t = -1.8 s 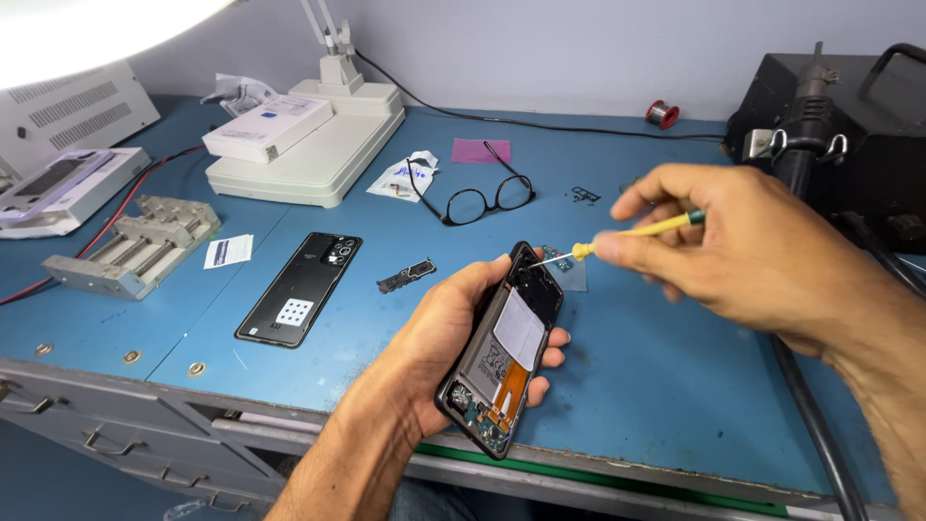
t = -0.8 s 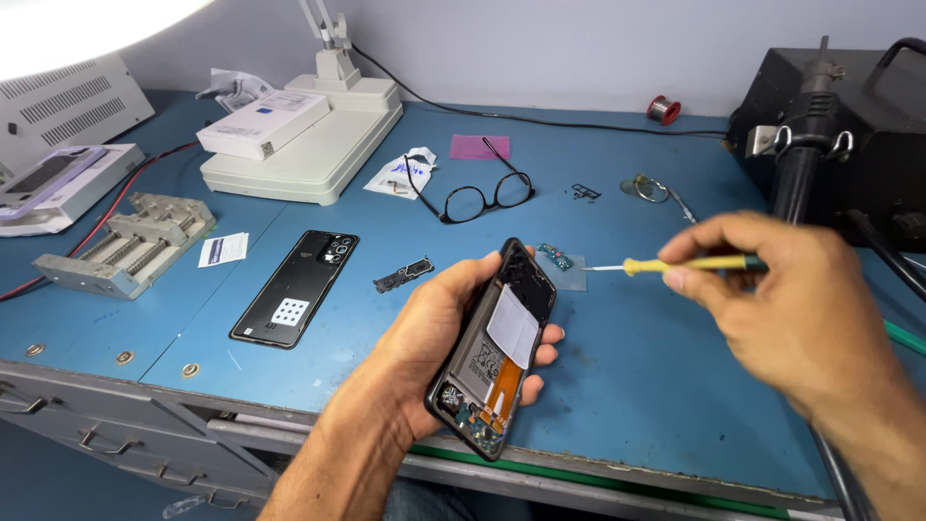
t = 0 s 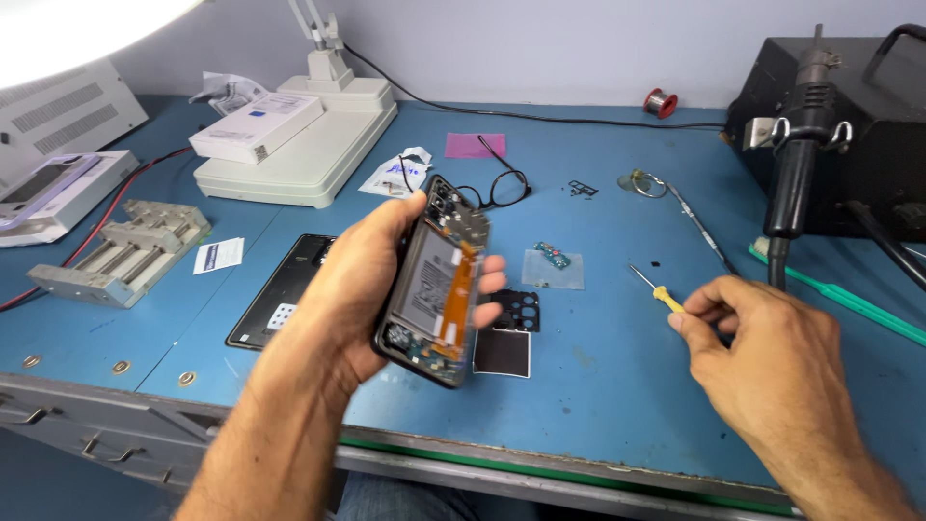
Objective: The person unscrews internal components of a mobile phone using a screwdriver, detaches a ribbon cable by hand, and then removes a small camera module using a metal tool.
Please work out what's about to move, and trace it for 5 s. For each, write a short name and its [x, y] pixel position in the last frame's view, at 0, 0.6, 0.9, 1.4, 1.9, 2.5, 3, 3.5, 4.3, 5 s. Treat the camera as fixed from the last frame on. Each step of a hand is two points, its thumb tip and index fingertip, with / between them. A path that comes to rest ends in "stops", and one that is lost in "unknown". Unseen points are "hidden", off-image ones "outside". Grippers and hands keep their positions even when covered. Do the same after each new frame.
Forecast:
opened smartphone with exposed battery: [433, 282] [485, 311] [498, 315] [500, 321] [493, 310] [484, 324] [475, 353] [471, 332] [465, 342] [509, 362]
yellow screwdriver with green cap: [679, 308] [657, 298] [643, 291] hidden hidden [677, 301] [661, 225] [665, 234] [717, 234] [718, 185]
left hand: [415, 198]/[478, 234] [430, 230]/[528, 221] [444, 223]/[550, 223] [441, 231]/[542, 232] [428, 232]/[534, 216] [401, 251]/[503, 246] [413, 276]/[507, 263] [394, 262]/[511, 247] [421, 257]/[500, 255] [458, 248]/[552, 220]
right hand: [673, 318]/[691, 306] [577, 231]/[566, 215] [578, 213]/[566, 203] [584, 238]/[571, 244] [616, 232]/[596, 241] [657, 312]/[686, 292] [660, 243]/[662, 228] [659, 247]/[663, 227] [710, 254]/[679, 233] [650, 198]/[701, 162]

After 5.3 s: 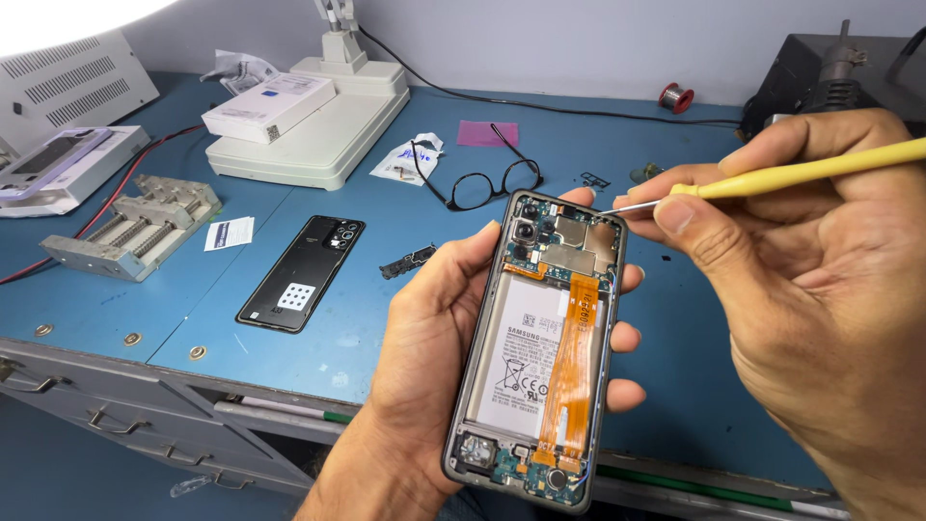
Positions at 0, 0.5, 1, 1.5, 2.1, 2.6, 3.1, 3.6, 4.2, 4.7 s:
opened smartphone with exposed battery: [538, 350] [548, 342] [541, 348] [550, 352] [517, 344] [516, 344] [522, 352] [527, 345] [554, 342] [559, 336]
yellow screwdriver with green cap: [767, 179] [766, 198] [748, 182] [751, 167] [714, 292] stops
thin metal blade tool: [702, 193] [702, 193] [702, 193] [702, 193] [702, 193] [702, 193] [728, 226] [795, 78] [774, 151] [765, 167]
left hand: [489, 228]/[592, 200] [494, 219]/[600, 199] [495, 224]/[596, 213] [503, 231]/[597, 214] [471, 245]/[553, 231] [474, 241]/[558, 230] [485, 247]/[568, 236] [483, 236]/[570, 220] [499, 196]/[615, 207] [511, 184]/[617, 200]
right hand: [684, 191]/[736, 153] [675, 210]/[737, 167] [645, 196]/[690, 175] [664, 197]/[694, 177] [727, 254]/[755, 259] [695, 219]/[696, 189] [700, 193]/[720, 141] [872, 44]/[836, 51] [704, 145]/[698, 150] [681, 166]/[690, 163]

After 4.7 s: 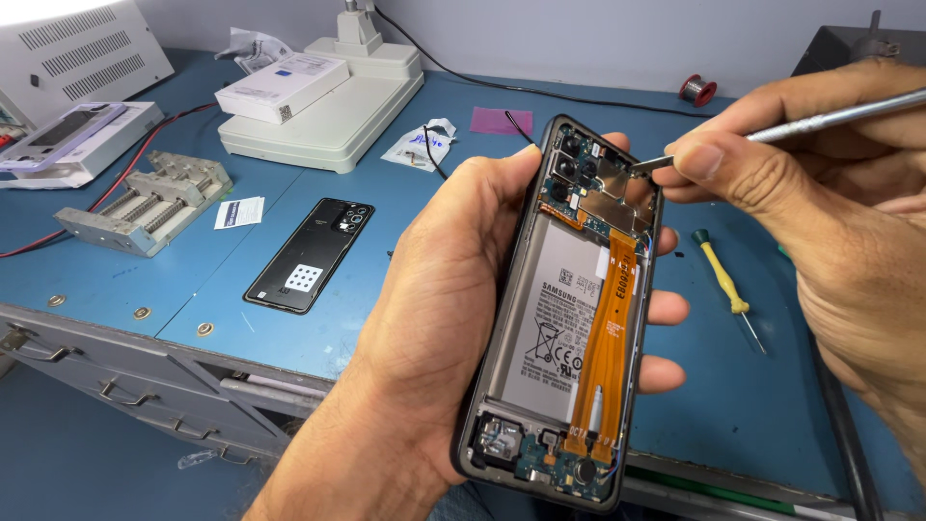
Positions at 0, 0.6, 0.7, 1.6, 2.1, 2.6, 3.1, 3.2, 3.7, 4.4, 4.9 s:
opened smartphone with exposed battery: [564, 313] [560, 315] [560, 315] [588, 309] [577, 318] [575, 322] [573, 331] [573, 333] [578, 340] [590, 336] [594, 329]
thin metal blade tool: hidden hidden hidden hidden hidden hidden hidden hidden [857, 113] [886, 94] [896, 94]
left hand: [522, 152]/[632, 173] [517, 164]/[630, 186] [517, 168]/[630, 186] [519, 153]/[653, 166] [525, 154]/[653, 170] [525, 174]/[640, 197] [538, 172]/[651, 189] [539, 175]/[654, 186] [544, 181]/[659, 192] [550, 186]/[689, 222] [546, 184]/[657, 210]
right hand: [702, 139]/[711, 137] [679, 138]/[700, 137] [689, 131]/[709, 130] [692, 152]/[708, 147] [706, 121]/[730, 121] [728, 126]/[736, 131] [740, 133]/[741, 141] [739, 135]/[741, 141] [747, 136]/[743, 152] [744, 131]/[733, 141] [750, 127]/[752, 135]

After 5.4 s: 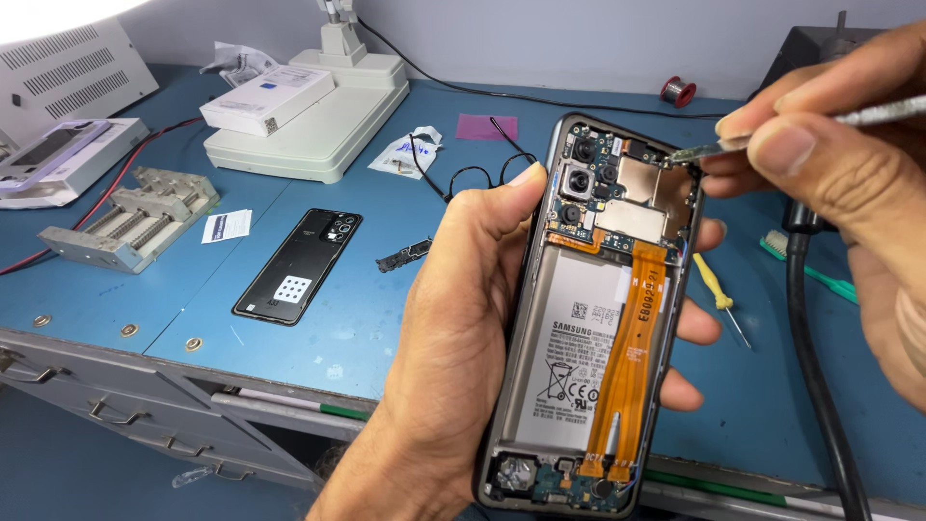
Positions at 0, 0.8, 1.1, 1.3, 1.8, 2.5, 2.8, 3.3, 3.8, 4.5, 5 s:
opened smartphone with exposed battery: [595, 314] [599, 318] [596, 324] [594, 334] [592, 346] [546, 371] [529, 377] [521, 380] [503, 381] [541, 368] [541, 359]
thin metal blade tool: [817, 126] [814, 143] [811, 146] [806, 137] [813, 131] [682, 284] [700, 309] stops
left hand: [525, 169]/[683, 190] [532, 179]/[688, 203] [532, 186]/[677, 221] [534, 187]/[674, 228] [536, 190]/[682, 243] [516, 248]/[633, 285] [513, 262]/[618, 298] [519, 277]/[608, 305] [506, 278]/[588, 312] [503, 256]/[604, 281] [489, 258]/[591, 268]
right hand: [781, 126]/[769, 132] [750, 148]/[752, 134] [731, 154]/[725, 156] [732, 143]/[731, 147] [753, 129]/[762, 124] [668, 310]/[689, 293] [632, 253]/[611, 254] [611, 282]/[591, 275] [635, 272]/[633, 269] [620, 274]/[609, 242] [657, 242]/[657, 226]

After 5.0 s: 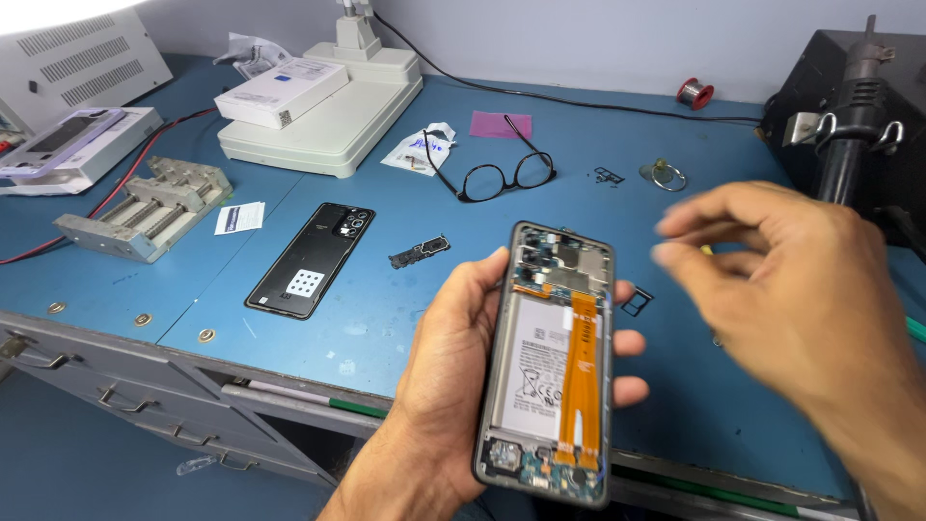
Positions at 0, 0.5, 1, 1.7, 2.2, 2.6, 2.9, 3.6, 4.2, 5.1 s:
opened smartphone with exposed battery: [548, 360] [525, 363] [527, 377] [533, 384] [531, 381] [534, 380] [535, 378] [536, 378] [449, 310] [516, 338]
yellow screwdriver with green cap: hidden [724, 189] [615, 228] [611, 238] [611, 220] [608, 217] [613, 219] [620, 211] [682, 251] hidden
left hand: [498, 258]/[601, 270] [469, 259]/[542, 243] [480, 269]/[555, 259] [494, 273]/[562, 272] [493, 269]/[564, 265] [495, 270]/[567, 265] [497, 269]/[566, 266] [495, 270]/[565, 264] [425, 200]/[491, 248] [522, 285]/[559, 256]
right hand: [667, 246]/[668, 229] [721, 180]/[712, 157] [616, 222]/[652, 136] [574, 221]/[610, 149] [615, 208]/[629, 122] [617, 194]/[632, 112] [618, 199]/[630, 110] [621, 208]/[659, 99] [681, 252]/[712, 198] [591, 292]/[588, 282]

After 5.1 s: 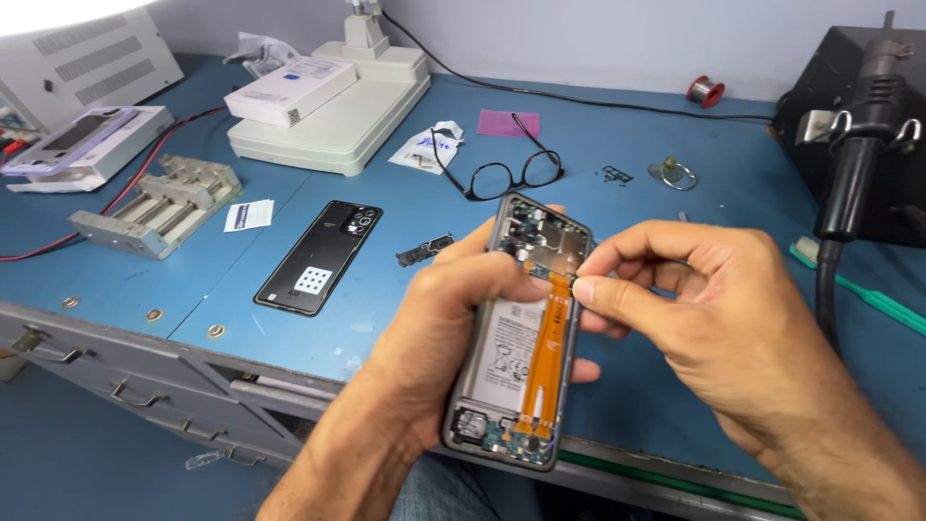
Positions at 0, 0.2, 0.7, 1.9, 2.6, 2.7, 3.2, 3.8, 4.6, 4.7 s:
opened smartphone with exposed battery: [519, 330] [526, 336] [536, 339] [547, 333] [552, 333] [553, 337] [562, 337] [546, 343] [534, 312] [534, 312]
left hand: [526, 277]/[563, 249] [543, 301]/[574, 255] [574, 316]/[594, 264] [601, 312]/[582, 227] [576, 319]/[584, 246] [560, 322]/[577, 253] [567, 332]/[583, 244] [543, 320]/[575, 237] [533, 312]/[521, 185] [534, 314]/[521, 185]
right hand: [595, 286]/[592, 276] [590, 296]/[589, 290] [593, 309]/[596, 305] [603, 293]/[597, 279] [618, 274]/[614, 251] [593, 283]/[596, 259] [573, 286]/[569, 277] [610, 277]/[602, 248] [594, 315]/[578, 298] [589, 312]/[569, 301]

